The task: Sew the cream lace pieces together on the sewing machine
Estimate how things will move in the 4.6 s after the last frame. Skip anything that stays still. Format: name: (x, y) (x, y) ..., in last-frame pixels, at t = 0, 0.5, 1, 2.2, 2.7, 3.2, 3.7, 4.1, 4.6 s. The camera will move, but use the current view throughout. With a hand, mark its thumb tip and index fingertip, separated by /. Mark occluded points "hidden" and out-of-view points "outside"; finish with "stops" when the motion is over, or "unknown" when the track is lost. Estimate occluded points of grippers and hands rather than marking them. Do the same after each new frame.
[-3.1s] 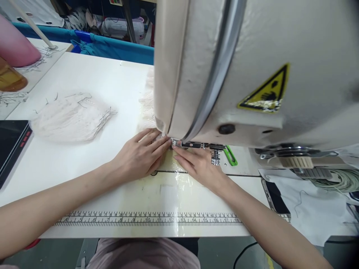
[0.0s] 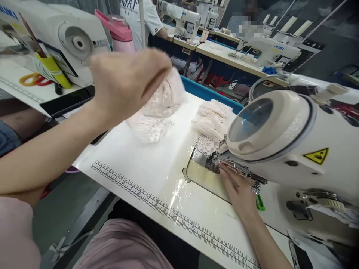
cream lace piece: (163, 93) (178, 171) (196, 191) (199, 185) (197, 183) (198, 184) (200, 181) (201, 172) (205, 170)
left hand: (167, 72)/(164, 73) (196, 152)/(197, 158) (200, 187)/(207, 178) (207, 181)/(214, 170) (207, 179)/(215, 168) (208, 178)/(215, 167) (211, 180)/(216, 172) (187, 203)/(191, 203) (206, 182)/(206, 181)
right hand: (222, 172)/(219, 165) (220, 169)/(216, 162) (228, 176)/(218, 168) (219, 175)/(213, 162) (219, 175)/(214, 162) (221, 175)/(216, 162) (227, 179)/(217, 173) (227, 186)/(216, 185) (218, 189)/(215, 188)

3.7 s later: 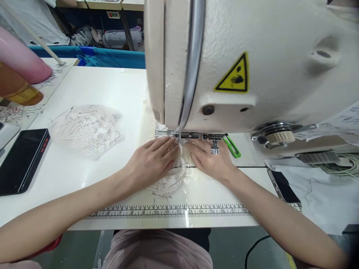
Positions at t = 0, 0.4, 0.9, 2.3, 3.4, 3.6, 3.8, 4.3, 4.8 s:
cream lace piece: (166, 167) (163, 157) (166, 153) (164, 148) (155, 142) (156, 142) (156, 142) (159, 140) (160, 138)
left hand: (176, 160)/(180, 149) (157, 198)/(164, 194) (170, 166)/(172, 164) (166, 161)/(178, 155) (157, 155)/(169, 148) (158, 154)/(168, 148) (157, 153)/(169, 147) (163, 156)/(175, 143) (168, 157)/(177, 145)
right hand: (195, 149)/(185, 147) (195, 158)/(185, 162) (186, 165)/(185, 164) (185, 156)/(182, 156) (178, 154)/(170, 155) (180, 153)/(171, 153) (182, 153)/(172, 154) (185, 150)/(176, 150) (185, 149)/(178, 146)

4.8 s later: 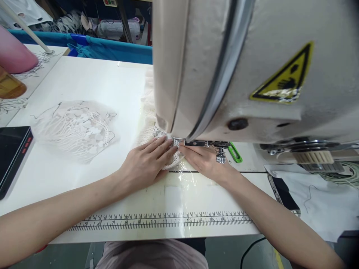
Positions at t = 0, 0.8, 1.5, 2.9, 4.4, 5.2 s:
cream lace piece: (159, 140) (156, 138) (156, 135) stops
left hand: (167, 162)/(177, 149) (164, 158)/(170, 152) (159, 157)/(170, 146) (169, 158)/(174, 145) (164, 156)/(172, 148) (165, 155)/(171, 146)
right hand: (185, 152)/(178, 149) (186, 151)/(175, 148) (176, 157)/(170, 159) (186, 151)/(182, 149) (177, 155)/(174, 152) (178, 154)/(171, 154)

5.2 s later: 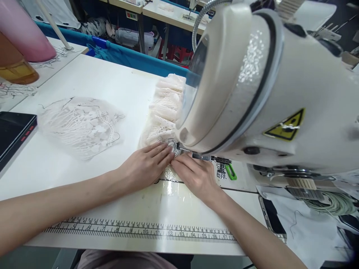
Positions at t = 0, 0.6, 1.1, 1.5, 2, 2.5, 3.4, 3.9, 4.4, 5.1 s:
cream lace piece: (159, 140) (159, 140) (161, 140) (161, 139) (160, 140) (161, 137) (161, 131) (168, 130) stops
cream lace piece: (81, 127) (81, 127) (81, 127) (81, 127) (81, 127) (81, 127) (81, 127) (81, 127) (84, 124) (160, 180)
bunch of gathered cream lace: (168, 99) (168, 99) (168, 99) (168, 99) (168, 99) (168, 99) (168, 99) (175, 88) (174, 85) hidden
left hand: (167, 163)/(173, 154) (170, 165)/(174, 155) (172, 165)/(176, 156) (172, 164)/(176, 154) (171, 165)/(174, 156) (172, 163)/(174, 152) (173, 140)/(173, 133) (163, 101)/(168, 92) (99, 141)/(106, 138) (171, 183)/(177, 171)
right hand: (179, 163)/(173, 163) (182, 163)/(174, 158) (183, 161)/(177, 155) (186, 160)/(180, 150) (178, 165)/(177, 156) (175, 166)/(176, 155) (190, 155)/(187, 153) (192, 157)/(193, 152) (197, 153)/(190, 153) (190, 172)/(179, 172)

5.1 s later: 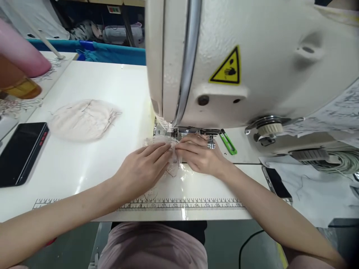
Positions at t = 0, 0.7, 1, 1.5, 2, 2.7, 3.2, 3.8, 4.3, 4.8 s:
cream lace piece: (160, 163) (159, 153) (158, 152) (158, 150) (158, 148) (160, 142) (163, 144) (162, 144) (162, 142) (164, 140)
left hand: (168, 163)/(174, 152) (167, 151)/(175, 139) (166, 150)/(174, 138) (167, 149)/(175, 138) (167, 148)/(175, 136) (150, 155)/(152, 152) (159, 141)/(161, 146) (164, 150)/(174, 141) stops
right hand: (186, 151)/(176, 154) (185, 147)/(175, 146) (185, 146)/(174, 144) (186, 147)/(174, 144) (185, 146)/(175, 143) (179, 152)/(171, 152) (181, 148)/(173, 147) (182, 147)/(174, 152) (184, 147)/(178, 149) (185, 145)/(178, 145)

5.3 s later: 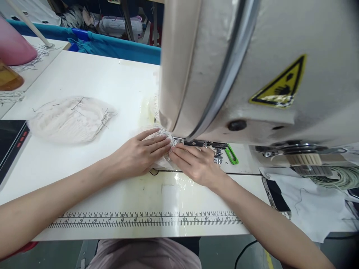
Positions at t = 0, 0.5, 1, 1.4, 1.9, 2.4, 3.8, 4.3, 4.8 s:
left hand: (158, 154)/(172, 149) (157, 152)/(170, 146) (164, 157)/(169, 144) (164, 158)/(170, 145) (165, 156)/(173, 144) (163, 153)/(171, 150) (164, 168)/(166, 166) (163, 166)/(175, 148) (163, 163)/(174, 147)
right hand: (181, 155)/(172, 154) (177, 155)/(171, 153) (180, 153)/(175, 153) (184, 153)/(174, 151) (188, 151)/(180, 147) (186, 150)/(173, 144) (173, 169)/(172, 174) (171, 170)/(170, 172) (174, 167)/(171, 170)

